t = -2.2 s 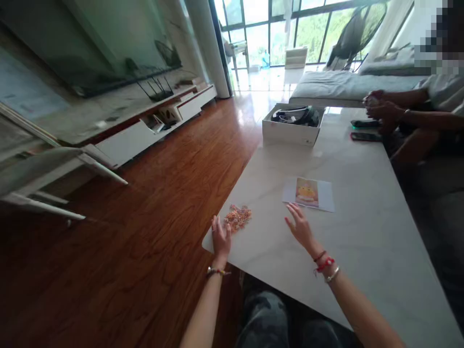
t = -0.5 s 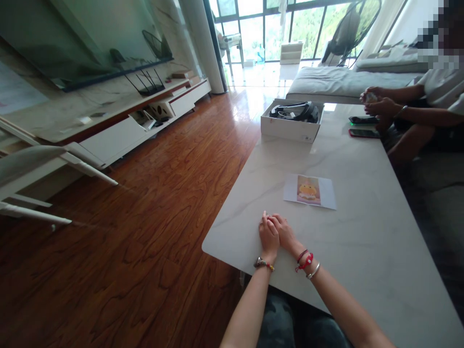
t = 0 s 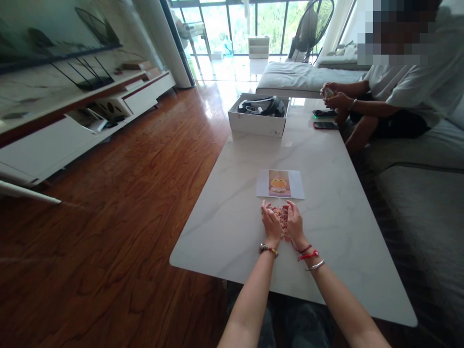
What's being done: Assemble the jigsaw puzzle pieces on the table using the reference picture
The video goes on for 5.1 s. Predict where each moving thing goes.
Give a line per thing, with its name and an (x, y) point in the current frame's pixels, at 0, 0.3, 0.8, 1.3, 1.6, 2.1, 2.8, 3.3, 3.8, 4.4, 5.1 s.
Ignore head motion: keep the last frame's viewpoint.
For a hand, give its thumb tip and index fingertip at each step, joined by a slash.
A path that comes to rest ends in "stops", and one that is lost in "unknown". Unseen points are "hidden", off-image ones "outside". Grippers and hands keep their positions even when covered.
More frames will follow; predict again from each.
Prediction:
pile of small jigsaw pieces: (281, 219) (281, 221) (278, 214) (280, 214) stops
left hand: (269, 210)/(266, 201) (257, 208)/(261, 200) (271, 210)/(271, 198) (278, 234)/(282, 221) (277, 223)/(281, 213) (263, 200)/(267, 194) (237, 238)/(235, 225) (268, 219)/(268, 212) (269, 216)/(269, 211) (266, 218)/(266, 216) (263, 220)/(268, 221)
right hand: (291, 208)/(287, 202) (289, 217)/(293, 205) (280, 210)/(288, 198) (282, 232)/(278, 223) (281, 223)/(277, 216) (291, 201)/(289, 195) (316, 251)/(314, 246) (289, 214)/(290, 209) (291, 212)/(290, 209) (295, 218)/(291, 215) (288, 220)/(285, 215)

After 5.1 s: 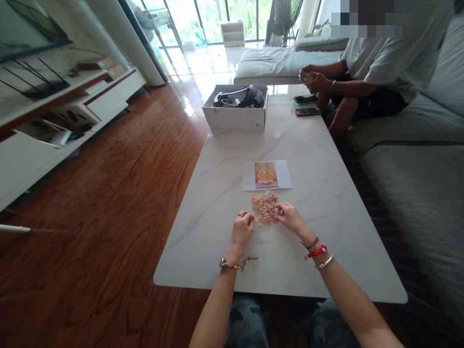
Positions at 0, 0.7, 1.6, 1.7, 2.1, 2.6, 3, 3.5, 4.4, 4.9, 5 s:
left hand: (251, 221)/(256, 222) (247, 216)/(251, 215) (244, 234)/(244, 229) (248, 236)/(248, 229) (257, 236)/(258, 229) (251, 221)/(251, 216) (262, 225)/(262, 219) (259, 225)/(258, 217) (245, 215)/(249, 214) (246, 220)/(246, 215) (247, 218)/(248, 212)
right hand: (277, 216)/(273, 212) (260, 224)/(259, 227) (279, 220)/(277, 220) (281, 216)/(281, 212) (278, 215)/(276, 211) (285, 216)/(279, 216) (264, 213)/(264, 211) (268, 212)/(267, 214) (284, 217)/(280, 217) (264, 221)/(263, 220) (261, 219)/(259, 215)

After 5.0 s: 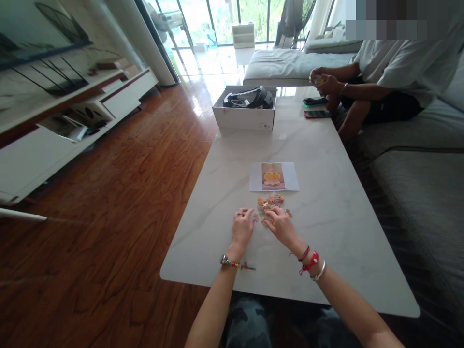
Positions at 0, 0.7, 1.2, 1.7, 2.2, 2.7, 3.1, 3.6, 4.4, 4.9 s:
left hand: (253, 219)/(255, 212) (255, 224)/(254, 219) (254, 216)/(253, 216) (258, 211)/(258, 211) stops
right hand: (268, 221)/(266, 215) (280, 214)/(274, 206) (275, 202)/(273, 200) (280, 209)/(276, 206) (276, 207)/(276, 210) (281, 202)/(278, 201) (272, 206)/(271, 208) (288, 209)/(286, 205) (287, 216)/(284, 219) (284, 207)/(280, 202)

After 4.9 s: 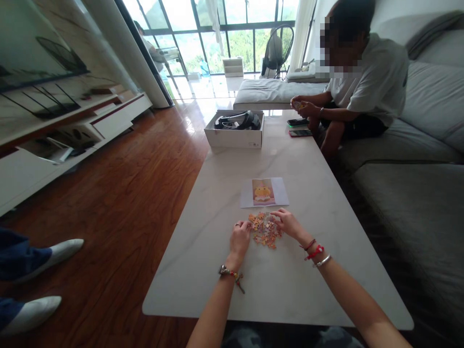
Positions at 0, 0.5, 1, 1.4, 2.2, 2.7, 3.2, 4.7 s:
purple jigsaw piece: hidden (276, 217) (289, 251) (287, 245) (278, 258) stops
purple jigsaw piece: hidden hidden hidden hidden hidden (277, 221) (266, 262) (267, 262)
left hand: (251, 228)/(253, 227) (270, 229)/(270, 225) (274, 224)/(275, 224) (270, 222)/(270, 221) (276, 225)/(277, 226) (277, 222)/(277, 221) (266, 262)/(265, 263) (262, 230)/(261, 224)
right hand: (275, 221)/(271, 217) (277, 218)/(276, 218) (289, 250)/(288, 251) (287, 245)/(287, 243) (278, 259)/(278, 256) (282, 228)/(282, 224) (278, 235)/(274, 226) (273, 266)/(274, 266)

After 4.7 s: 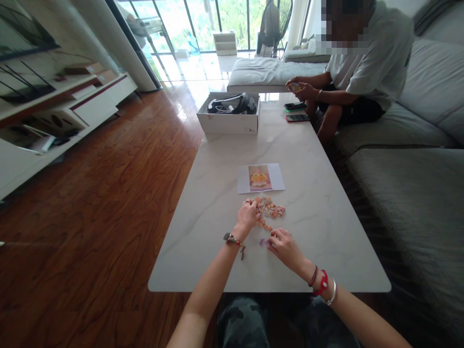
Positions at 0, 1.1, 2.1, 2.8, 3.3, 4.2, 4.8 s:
left hand: (258, 214)/(258, 208) (248, 218)/(247, 210) (261, 251)/(263, 244) (251, 214)/(252, 207) (251, 214)/(252, 206) (253, 218)/(253, 213) (250, 212)/(250, 207)
right hand: (269, 246)/(270, 246) (258, 210)/(258, 210) (280, 252)/(271, 248) (266, 211)/(264, 207) (262, 212)/(262, 210) (268, 206)/(267, 205) (271, 203)/(268, 201)

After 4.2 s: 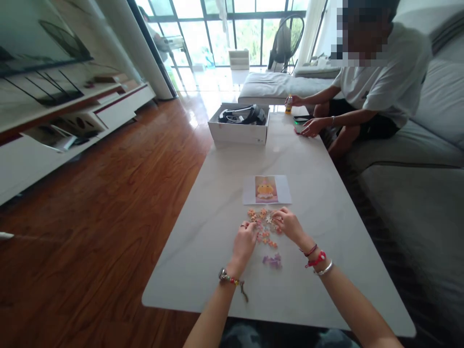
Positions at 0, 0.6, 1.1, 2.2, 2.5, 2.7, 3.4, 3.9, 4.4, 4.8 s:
left hand: (258, 232)/(258, 226) (255, 224)/(255, 219) (257, 231)/(256, 224) (261, 243)/(262, 236) (255, 230)/(252, 218) (253, 228)/(255, 218) (255, 243)/(257, 224) (256, 239)/(257, 222) (265, 209)/(262, 207) (273, 207)/(269, 209)
right hand: (274, 220)/(273, 219) (278, 217)/(274, 214) (270, 219)/(269, 218) (293, 229)/(292, 225) (287, 227)/(286, 224) (286, 231)/(286, 229) (278, 216)/(273, 210) (267, 213)/(264, 210) (273, 211)/(271, 207) (271, 209)/(270, 204)

